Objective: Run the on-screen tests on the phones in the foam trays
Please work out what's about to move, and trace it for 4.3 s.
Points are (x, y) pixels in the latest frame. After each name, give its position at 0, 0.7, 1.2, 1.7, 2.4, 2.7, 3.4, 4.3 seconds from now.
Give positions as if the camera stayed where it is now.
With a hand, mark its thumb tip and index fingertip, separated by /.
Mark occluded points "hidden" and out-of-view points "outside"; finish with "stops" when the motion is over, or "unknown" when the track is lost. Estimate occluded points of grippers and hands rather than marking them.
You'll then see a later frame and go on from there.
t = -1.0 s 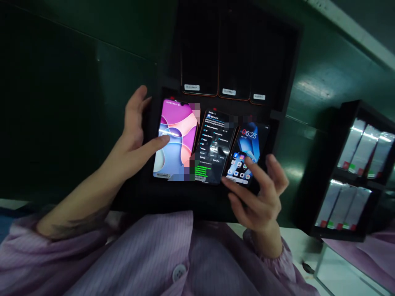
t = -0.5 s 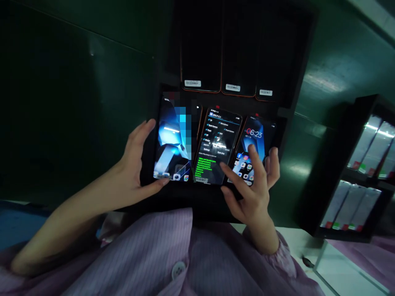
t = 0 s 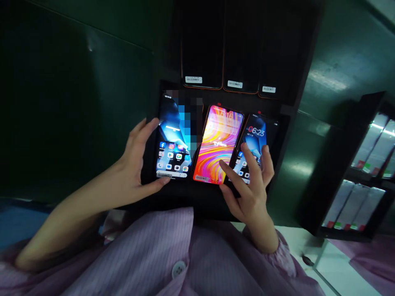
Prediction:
left hand: (168, 180)/(149, 118) (168, 184)/(143, 119) (174, 179)/(137, 113) (172, 181)/(130, 111) (180, 141)/(146, 79) (191, 157)/(147, 67) unknown
right hand: (222, 179)/(218, 164) (219, 185)/(210, 179) (265, 191)/(249, 180) (254, 193)/(242, 191) (250, 168)/(246, 156) (269, 167)/(262, 157) (266, 165)/(262, 154) (226, 161)/(220, 154)

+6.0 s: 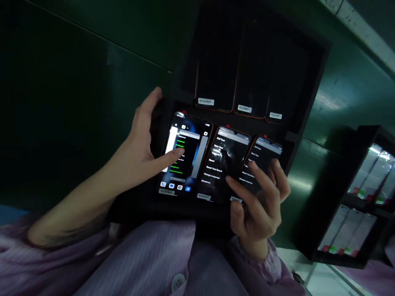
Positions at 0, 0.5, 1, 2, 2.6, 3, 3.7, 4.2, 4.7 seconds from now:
left hand: (186, 161)/(158, 87) (179, 146)/(166, 92) (174, 133)/(170, 96) (178, 137)/(174, 93) (159, 180)/(162, 107) (161, 190)/(158, 112) (164, 172)/(164, 103) (174, 166)/(169, 101) (172, 170)/(169, 102)
right hand: (238, 200)/(225, 178) (239, 177)/(237, 160) (237, 170)/(238, 155) (274, 171)/(266, 163) (237, 188)/(227, 185) (233, 189)/(222, 186) (236, 189)/(222, 185) (235, 190)/(224, 186) (224, 195)/(215, 193)

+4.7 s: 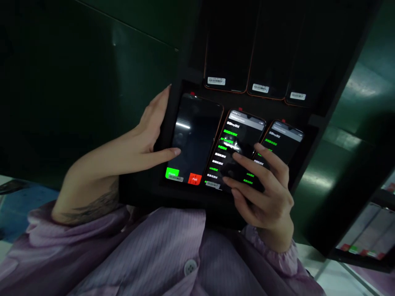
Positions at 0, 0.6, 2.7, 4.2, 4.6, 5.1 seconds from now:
black foam tray of six phones: (249, 102) (249, 102) (245, 102) (222, 159) stops
left hand: (181, 155)/(177, 82) (184, 156)/(175, 87) (166, 108)/(153, 89) (201, 149)/(224, 104) (203, 109)/(205, 53) (222, 83)/(222, 28)
right hand: (235, 183)/(225, 181) (239, 171)/(229, 166) (250, 184)/(240, 175) (266, 110)/(264, 86) (254, 76)/(265, 65) (263, 77)/(273, 59)

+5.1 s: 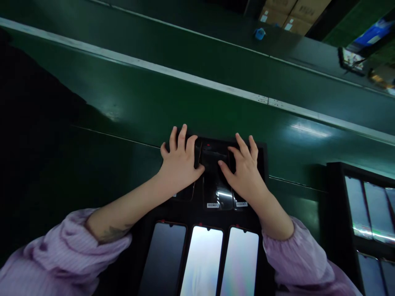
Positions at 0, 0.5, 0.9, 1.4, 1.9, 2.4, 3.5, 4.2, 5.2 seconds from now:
left hand: (197, 162)/(193, 137) (197, 159)/(199, 140) (196, 158)/(202, 141) (196, 158)/(202, 141) (196, 158)/(201, 140) (198, 156)/(198, 137) (171, 156)/(165, 136) (169, 187)/(159, 145) (176, 181)/(164, 144)
right hand: (219, 159)/(224, 147) (221, 181)/(225, 171) (220, 183)/(223, 177) (218, 184)/(222, 171) (235, 175)/(249, 170) (229, 175)/(248, 169) (252, 195)/(253, 178) (221, 209)/(215, 203) (259, 200)/(245, 196)

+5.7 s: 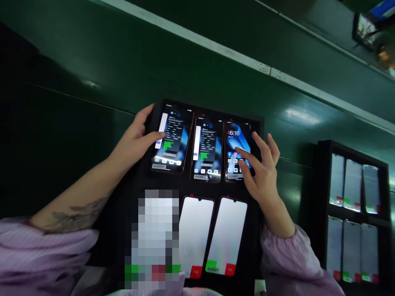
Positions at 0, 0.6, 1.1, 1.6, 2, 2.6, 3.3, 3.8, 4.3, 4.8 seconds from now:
right hand: (243, 160)/(234, 151) (250, 165)/(237, 166) (250, 171)/(236, 172) (242, 164)/(238, 153) (243, 163)/(243, 149) (241, 164)/(240, 151) (208, 162)/(205, 152) (223, 156)/(216, 153) (212, 161)/(208, 149) (243, 153)/(227, 142)

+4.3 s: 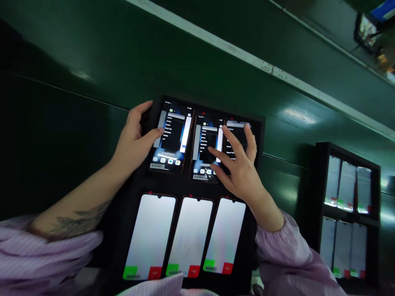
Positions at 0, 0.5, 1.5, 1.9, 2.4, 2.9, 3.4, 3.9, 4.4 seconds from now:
right hand: (212, 161)/(208, 149) (244, 155)/(228, 142) (255, 139)/(241, 134) (249, 143)/(239, 136) (240, 153)/(228, 145) (219, 160)/(208, 148) (219, 162)/(208, 153) (252, 166)/(240, 155) (246, 171)/(234, 166)

